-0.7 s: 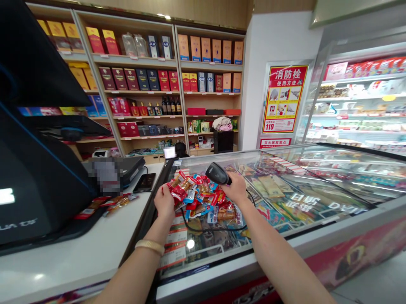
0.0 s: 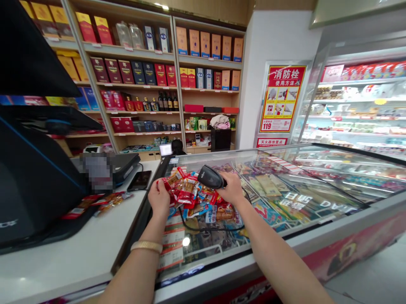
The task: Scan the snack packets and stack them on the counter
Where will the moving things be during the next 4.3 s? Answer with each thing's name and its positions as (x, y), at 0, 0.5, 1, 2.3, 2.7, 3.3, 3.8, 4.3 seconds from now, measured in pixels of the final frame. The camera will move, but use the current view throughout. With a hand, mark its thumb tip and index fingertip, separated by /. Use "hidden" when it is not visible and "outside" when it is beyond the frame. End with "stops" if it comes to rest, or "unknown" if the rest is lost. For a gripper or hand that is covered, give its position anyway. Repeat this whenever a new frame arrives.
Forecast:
black barcode scanner: (211, 178) (206, 185) (214, 176) (230, 168) (228, 167) (226, 168) (208, 183) (205, 186)
red-ended snack packet: (94, 200) (94, 200) (94, 200) (92, 200) (104, 198) (143, 174) (171, 185) (172, 187)
left hand: (161, 180)/(166, 181) (158, 181)/(163, 180) (164, 179)/(169, 176) (117, 200)/(109, 201) (108, 195)/(103, 202) (145, 182)/(140, 181) (166, 181)/(165, 175) (167, 182)/(166, 176)
right hand: (215, 186)/(214, 178) (211, 192)/(210, 184) (218, 184)/(218, 176) (231, 175)/(234, 171) (229, 176)/(232, 172) (228, 175)/(230, 171) (211, 192)/(210, 181) (205, 197)/(207, 184)

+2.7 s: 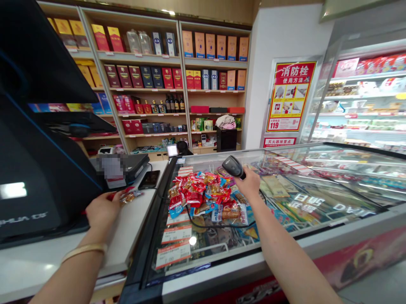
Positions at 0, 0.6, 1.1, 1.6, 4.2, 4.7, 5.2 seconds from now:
black barcode scanner: (233, 167) (232, 168) (214, 182) (211, 185) (228, 169) (227, 168) (213, 183)
red-ended snack packet: (119, 195) (153, 173) (178, 184) (179, 185) hidden hidden hidden
clear and white snack packet: (131, 197) (131, 197) (131, 197) (131, 197) hidden (182, 179) (184, 174)
left hand: (121, 192)/(117, 198) (154, 180)/(150, 179) (173, 180)/(173, 174) (175, 180)/(174, 175) unknown
right hand: (235, 176)/(237, 172) (234, 175)/(235, 171) (217, 191)/(216, 181) (211, 195)/(213, 184) (231, 176)/(231, 170) (230, 178)/(230, 171) (217, 191)/(216, 181)

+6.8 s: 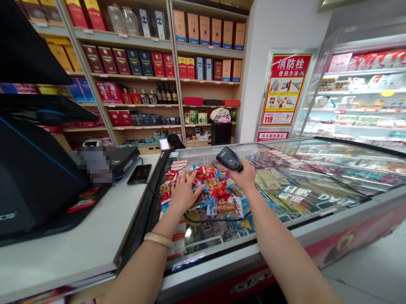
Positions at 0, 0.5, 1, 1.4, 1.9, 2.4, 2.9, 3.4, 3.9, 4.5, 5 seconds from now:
black barcode scanner: (230, 160) (229, 162) (226, 163) (224, 164) (223, 164) (224, 163) (215, 170) (208, 177) (226, 160) (240, 155) (238, 157)
red-ended snack packet: (84, 200) (84, 200) (84, 200) (95, 195) (119, 175) (160, 175) (164, 171) (169, 171) (174, 169) hidden hidden
left hand: (203, 185)/(196, 171) (205, 181)/(197, 165) (114, 187)/(107, 178) (96, 199)/(94, 200) (124, 178)/(117, 176) (155, 162)/(164, 164) (170, 168)/(168, 163) (175, 170)/(173, 164) (179, 170)/(179, 162) (213, 187)/(204, 167) (201, 180)/(188, 160)
right hand: (230, 168)/(232, 164) (229, 170)/(231, 164) (228, 171)/(229, 167) (227, 172)/(228, 168) (225, 173)/(226, 166) (226, 172)/(227, 165) (218, 178)/(218, 170) (213, 185)/(210, 175) (228, 169)/(230, 163) (239, 163)/(242, 162) (238, 164)/(242, 162)

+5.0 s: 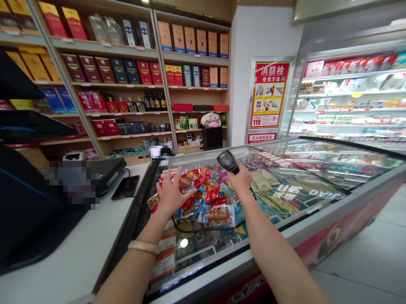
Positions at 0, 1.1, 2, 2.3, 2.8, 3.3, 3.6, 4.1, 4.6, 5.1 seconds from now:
black barcode scanner: (228, 162) (221, 166) (201, 186) (197, 192) (198, 192) (199, 190) (202, 186) stops
red-ended snack packet: (154, 202) (141, 188) (148, 190) (153, 191) (152, 191) (147, 194) (119, 193) (99, 214) (95, 219) (95, 219)
blue-ended snack packet: hidden (167, 207) (167, 207) (167, 207) (167, 207) (167, 207) (167, 207) (167, 207) (171, 202) (162, 192)
left hand: (191, 189)/(178, 170) (150, 193)/(143, 191) (153, 191)/(147, 190) (156, 191)/(152, 190) (156, 191)/(151, 190) (150, 192)/(141, 189) (121, 195)/(115, 191) (101, 213)/(89, 211) (171, 213)/(168, 197) (162, 195)/(164, 197)
right hand: (228, 170)/(232, 167) (222, 173)/(224, 169) (207, 191)/(204, 185) (205, 196)/(201, 189) (204, 196)/(201, 189) (205, 195)/(202, 188) stops

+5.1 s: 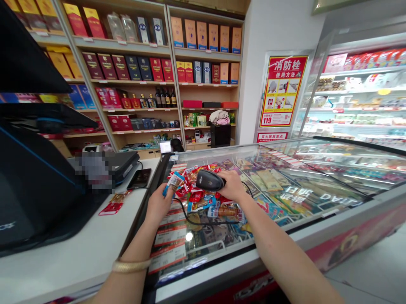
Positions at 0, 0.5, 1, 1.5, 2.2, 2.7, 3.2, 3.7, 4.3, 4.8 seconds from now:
black barcode scanner: (210, 181) (208, 183) (207, 183) (207, 183) (209, 181) (213, 176) (220, 168) (219, 169) (219, 170) (224, 166)
blue-ended snack packet: (173, 184) (175, 184) (176, 184) (178, 183) (138, 186) (135, 194) (126, 203) stops
left hand: (173, 187)/(174, 189) (177, 189)/(171, 187) (179, 191)/(174, 190) (179, 191)/(174, 191) (142, 186)/(133, 188) (134, 191)/(113, 188) (192, 190)/(194, 180) (195, 193)/(194, 181) (191, 194)/(193, 181) (194, 195)/(194, 179)
right hand: (214, 188)/(213, 181) (212, 190)/(210, 183) (210, 190)/(208, 183) (211, 190)/(208, 182) (212, 187)/(211, 181) (214, 183)/(215, 176) (222, 176)/(223, 170) (221, 177)/(222, 171) (219, 178)/(221, 172) (226, 173)/(227, 169)

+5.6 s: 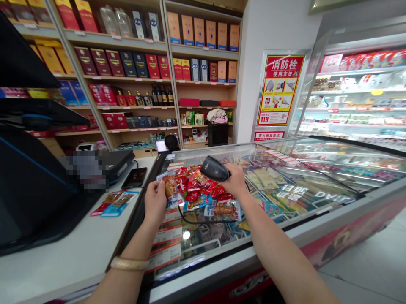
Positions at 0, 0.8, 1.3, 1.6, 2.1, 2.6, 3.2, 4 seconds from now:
black barcode scanner: (214, 170) (211, 173) (210, 175) (206, 179) (200, 188) (206, 179) (216, 170) (215, 169)
clear packet of brown meat snack: (170, 189) (172, 188) (151, 194) (148, 195) (163, 194) (150, 188) (114, 201) (101, 211)
left hand: (163, 181)/(163, 184) (168, 184)/(171, 177) (163, 186)/(158, 186) (163, 188)/(158, 188) (169, 186)/(167, 191) (147, 184)/(147, 183) (111, 196)/(113, 187) (195, 193)/(205, 177)
right hand: (217, 177)/(218, 171) (214, 179)/(214, 175) (213, 181)/(213, 176) (209, 185)/(209, 179) (206, 193)/(202, 186) (208, 186)/(208, 180) (216, 177)/(219, 175) (218, 177)/(218, 172)

